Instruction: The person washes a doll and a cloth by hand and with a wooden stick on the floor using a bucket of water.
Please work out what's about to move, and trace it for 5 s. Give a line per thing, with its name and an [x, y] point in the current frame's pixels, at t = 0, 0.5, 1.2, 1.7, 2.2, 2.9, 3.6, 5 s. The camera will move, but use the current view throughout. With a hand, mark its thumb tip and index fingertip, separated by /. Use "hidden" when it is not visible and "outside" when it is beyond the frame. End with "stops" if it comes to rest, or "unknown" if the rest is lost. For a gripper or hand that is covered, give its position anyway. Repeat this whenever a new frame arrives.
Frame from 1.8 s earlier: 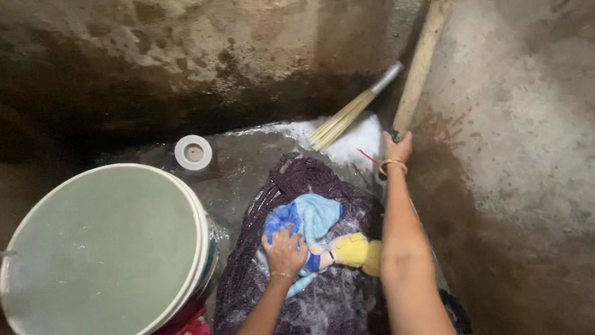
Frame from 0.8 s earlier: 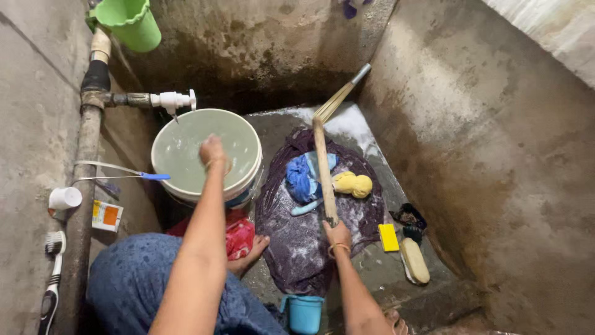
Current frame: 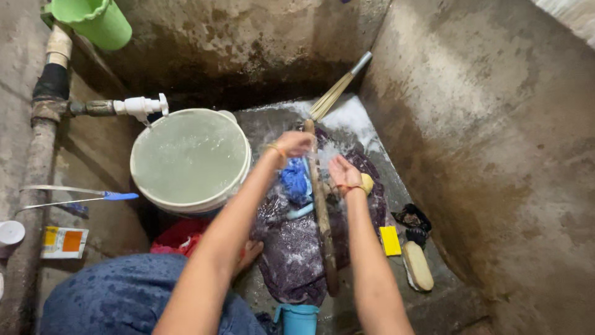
wooden stick: [321, 207] [311, 197] [350, 114] [334, 121] [299, 194] [306, 185] [321, 185] [312, 164]
plush doll with blue dress and yellow hair: [302, 181] [302, 181] [302, 181] [302, 181] [302, 181] [302, 181] [309, 176] [285, 172]
left hand: [312, 139]/[311, 143] [220, 137]/[232, 138] [252, 152]/[235, 138] [254, 151]/[239, 142] [253, 155]/[233, 144] [255, 150]/[240, 155] [294, 197]/[291, 187] [294, 200]/[279, 190]
right hand: [343, 156]/[333, 153] [309, 239]/[325, 233] [322, 193]/[325, 192] [317, 188]/[331, 181] [295, 236]/[301, 243] [300, 226]/[308, 231] [316, 231]/[319, 235] [310, 217]/[321, 217]

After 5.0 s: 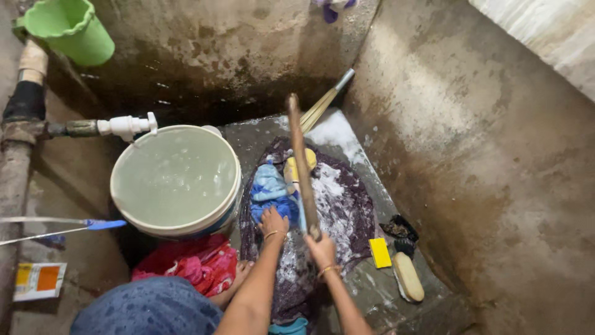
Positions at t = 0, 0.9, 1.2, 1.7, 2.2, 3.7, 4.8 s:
wooden stick: [304, 181] [363, 139] [311, 234] [338, 190] [316, 203] [301, 224] [304, 214]
left hand: [286, 217]/[271, 207] [194, 156]/[202, 157] [284, 123]/[296, 135] [154, 163]/[158, 165] [290, 128]/[293, 133] [287, 235]/[280, 204] [297, 239]/[286, 202]
right hand: [304, 235]/[314, 234] [327, 210]/[333, 214] [301, 253]/[303, 263] [319, 233]/[327, 237] [308, 243]/[317, 241] [399, 265]/[402, 251] [309, 272]/[329, 260]

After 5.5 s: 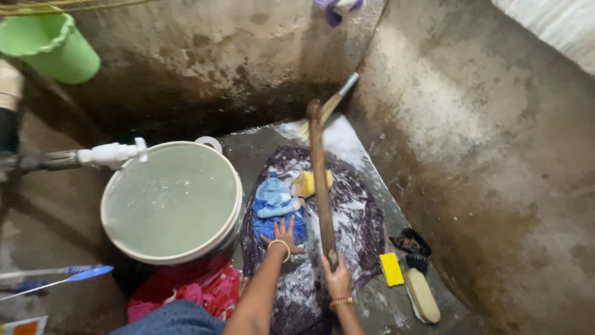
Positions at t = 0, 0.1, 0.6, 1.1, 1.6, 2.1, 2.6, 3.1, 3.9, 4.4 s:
wooden stick: [323, 197] [311, 224] [315, 230] [313, 226] stops
right hand: [322, 256]/[333, 255] [317, 267]/[328, 264] [315, 270]/[333, 274] [317, 277]/[328, 281] stops

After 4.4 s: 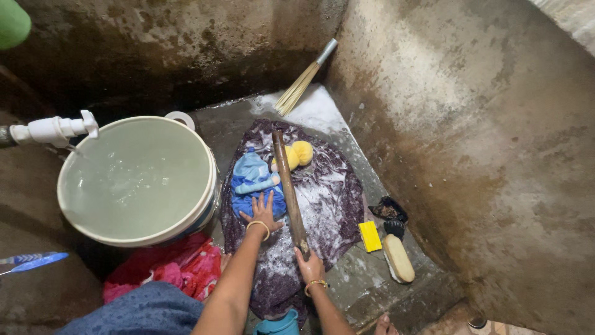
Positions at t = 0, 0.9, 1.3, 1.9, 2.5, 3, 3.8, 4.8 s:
wooden stick: [291, 200] [290, 200] [300, 177] [295, 204] [294, 202] [380, 102] [349, 105] [316, 219]
left hand: [283, 227]/[270, 191] [282, 227]/[269, 192] [284, 229]/[270, 193] [286, 229]/[272, 194] [286, 229]/[271, 194] [285, 229]/[271, 194] [287, 229]/[272, 193] [273, 209]/[271, 182]
right hand: [295, 249]/[306, 250] [293, 252]/[306, 253] [296, 239]/[307, 231] [296, 253]/[309, 250] [296, 257]/[310, 254] [323, 201]/[332, 202] [324, 199]/[336, 193] [306, 270]/[316, 266]

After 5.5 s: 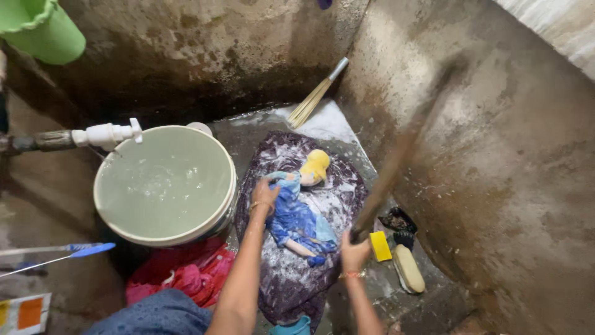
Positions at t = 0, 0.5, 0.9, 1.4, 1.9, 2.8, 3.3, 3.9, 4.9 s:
wooden stick: [395, 163] [352, 170] [324, 190] [353, 125] [307, 211] [328, 211] [320, 190] [319, 233] [313, 221]
plush doll with blue dress and yellow hair: [295, 207] [286, 219] stops
left hand: [279, 185]/[270, 178] [232, 169]/[214, 164] [231, 178]/[228, 183] [232, 180]/[229, 184] [230, 180]/[228, 184] [233, 177]/[229, 182] [187, 159]/[194, 166] [302, 141]/[314, 148] [280, 128]/[289, 135]
right hand: [345, 230]/[354, 228] [337, 224]/[349, 216] [309, 238]/[312, 239] [326, 188]/[339, 180] [300, 252]/[314, 250] [320, 258]/[331, 254] [318, 230]/[330, 230] [335, 169]/[317, 167] [316, 239]/[330, 236]

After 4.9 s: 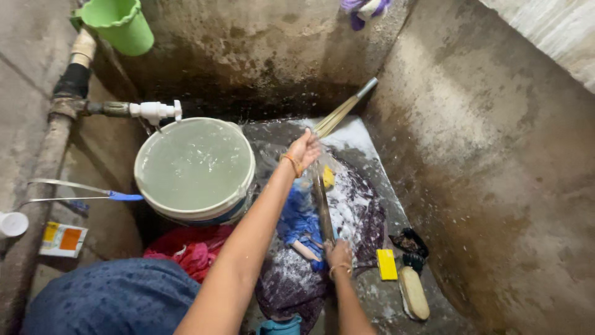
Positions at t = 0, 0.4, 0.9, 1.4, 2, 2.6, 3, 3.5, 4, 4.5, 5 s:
wooden stick: [325, 223] [329, 208] [404, 130] [336, 178] [330, 209] [326, 211] [358, 160] [321, 211] [395, 110] [324, 184] [339, 171]
plush doll with blue dress and yellow hair: [300, 214] [300, 214] [300, 214] [300, 214] [300, 214] [307, 200] [312, 195] [302, 202] [309, 205] stops
left hand: [306, 130]/[313, 138] [186, 158]/[192, 156] [289, 119]/[303, 122] [262, 168]/[256, 149] [264, 168]/[254, 148] [303, 203]/[286, 188] [308, 189]/[306, 187] [308, 212]/[289, 193] [308, 216]/[295, 192] stops
right hand: [326, 241]/[340, 242] [326, 253]/[339, 250] [341, 212]/[347, 214] [326, 227]/[335, 225] [321, 249]/[328, 253] [320, 250]/[327, 254] [345, 220]/[353, 216] [317, 262]/[326, 259] [354, 188]/[361, 190] [329, 237]/[338, 235] [334, 225]/[352, 215]

